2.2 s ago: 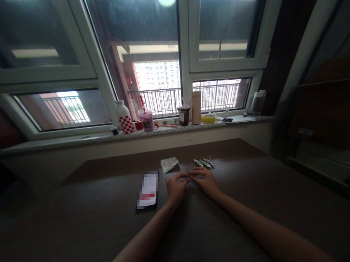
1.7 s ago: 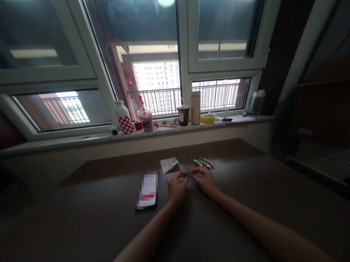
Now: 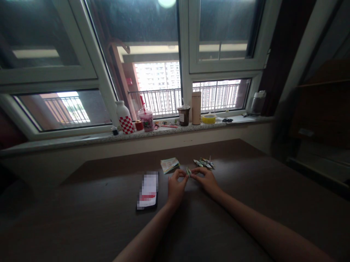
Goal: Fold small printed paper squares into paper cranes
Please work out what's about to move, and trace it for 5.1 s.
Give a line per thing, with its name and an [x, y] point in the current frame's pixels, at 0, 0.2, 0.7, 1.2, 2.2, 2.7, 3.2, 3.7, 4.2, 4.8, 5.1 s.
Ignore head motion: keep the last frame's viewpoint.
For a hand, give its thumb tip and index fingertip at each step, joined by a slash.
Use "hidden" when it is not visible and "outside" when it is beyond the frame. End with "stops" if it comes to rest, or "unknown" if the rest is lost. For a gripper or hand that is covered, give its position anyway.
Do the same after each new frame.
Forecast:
green printed paper crane: [189, 173] [188, 174] [190, 175] [189, 174] [189, 180] stops
left hand: [188, 175]/[187, 175] [189, 175]/[189, 175] [191, 178]/[190, 175] [189, 176]/[188, 173] [187, 181]/[188, 179] [187, 181]/[188, 181] [186, 182]/[188, 182] [187, 184]/[189, 184] [188, 184]/[188, 185] [187, 183]/[185, 182] [188, 183]/[188, 183]
right hand: [191, 174]/[191, 172] [191, 175]/[191, 174] [191, 174]/[192, 175] [191, 175]/[190, 173] [191, 181]/[189, 177] [192, 181]/[190, 177] [192, 181]/[191, 179] [194, 181]/[190, 183] [193, 183]/[191, 185] [192, 183]/[191, 179] [192, 180]/[190, 175]

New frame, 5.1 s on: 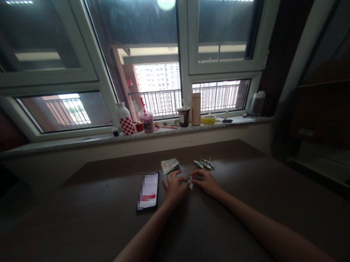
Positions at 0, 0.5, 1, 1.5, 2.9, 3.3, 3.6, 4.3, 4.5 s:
green printed paper crane: [190, 182] [189, 178] [189, 177] [191, 174] [188, 183] stops
left hand: [188, 183]/[188, 183] [188, 181]/[188, 182] [187, 178]/[187, 179] [182, 176]/[183, 174] [186, 183]/[186, 181] [186, 183]/[187, 181] [187, 184]/[187, 180] [185, 186]/[187, 185] [185, 185]/[187, 186]
right hand: [192, 181]/[190, 176] [190, 180]/[190, 181] [191, 178]/[190, 177] [195, 175]/[196, 176] [189, 182]/[189, 179] [189, 182]/[188, 179] [190, 182]/[189, 179] [192, 182]/[190, 183] [192, 183]/[189, 184]

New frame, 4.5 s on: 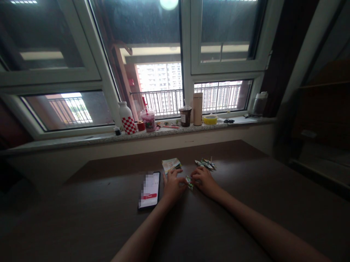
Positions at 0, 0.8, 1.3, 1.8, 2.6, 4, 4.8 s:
left hand: [185, 185]/[188, 185] [188, 185]/[185, 183] [189, 185]/[187, 184] [189, 180]/[189, 181] [190, 180]/[190, 180] [190, 180]/[190, 180] [189, 179]/[189, 178]
right hand: [193, 182]/[190, 183] [192, 182]/[190, 180] [192, 182]/[191, 179] [191, 178]/[191, 178] [191, 178]/[193, 180] [191, 179]/[192, 179] [193, 177]/[192, 175]

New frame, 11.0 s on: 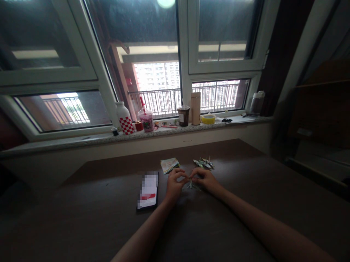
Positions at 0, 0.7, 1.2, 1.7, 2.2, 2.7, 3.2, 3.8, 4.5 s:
left hand: [188, 179]/[189, 178] [188, 180]/[190, 179] [189, 179]/[189, 180] [190, 177]/[189, 178] [188, 176]/[188, 176] [187, 176]/[188, 176] [188, 178]/[190, 178] [183, 173]/[183, 174] [185, 175]/[187, 175]

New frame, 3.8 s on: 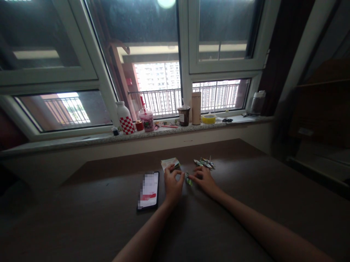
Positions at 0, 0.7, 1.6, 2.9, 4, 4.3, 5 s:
left hand: [183, 173]/[183, 174] [185, 175]/[187, 175] [188, 180]/[189, 182] [187, 182]/[188, 184] [189, 182]/[190, 176] [188, 182]/[190, 177] [186, 180]/[187, 170]
right hand: [189, 177]/[192, 178] [192, 178]/[194, 181] [191, 181]/[193, 183] [193, 184]/[197, 184] [194, 181]/[197, 183] [193, 180]/[194, 181] [195, 178]/[195, 176]

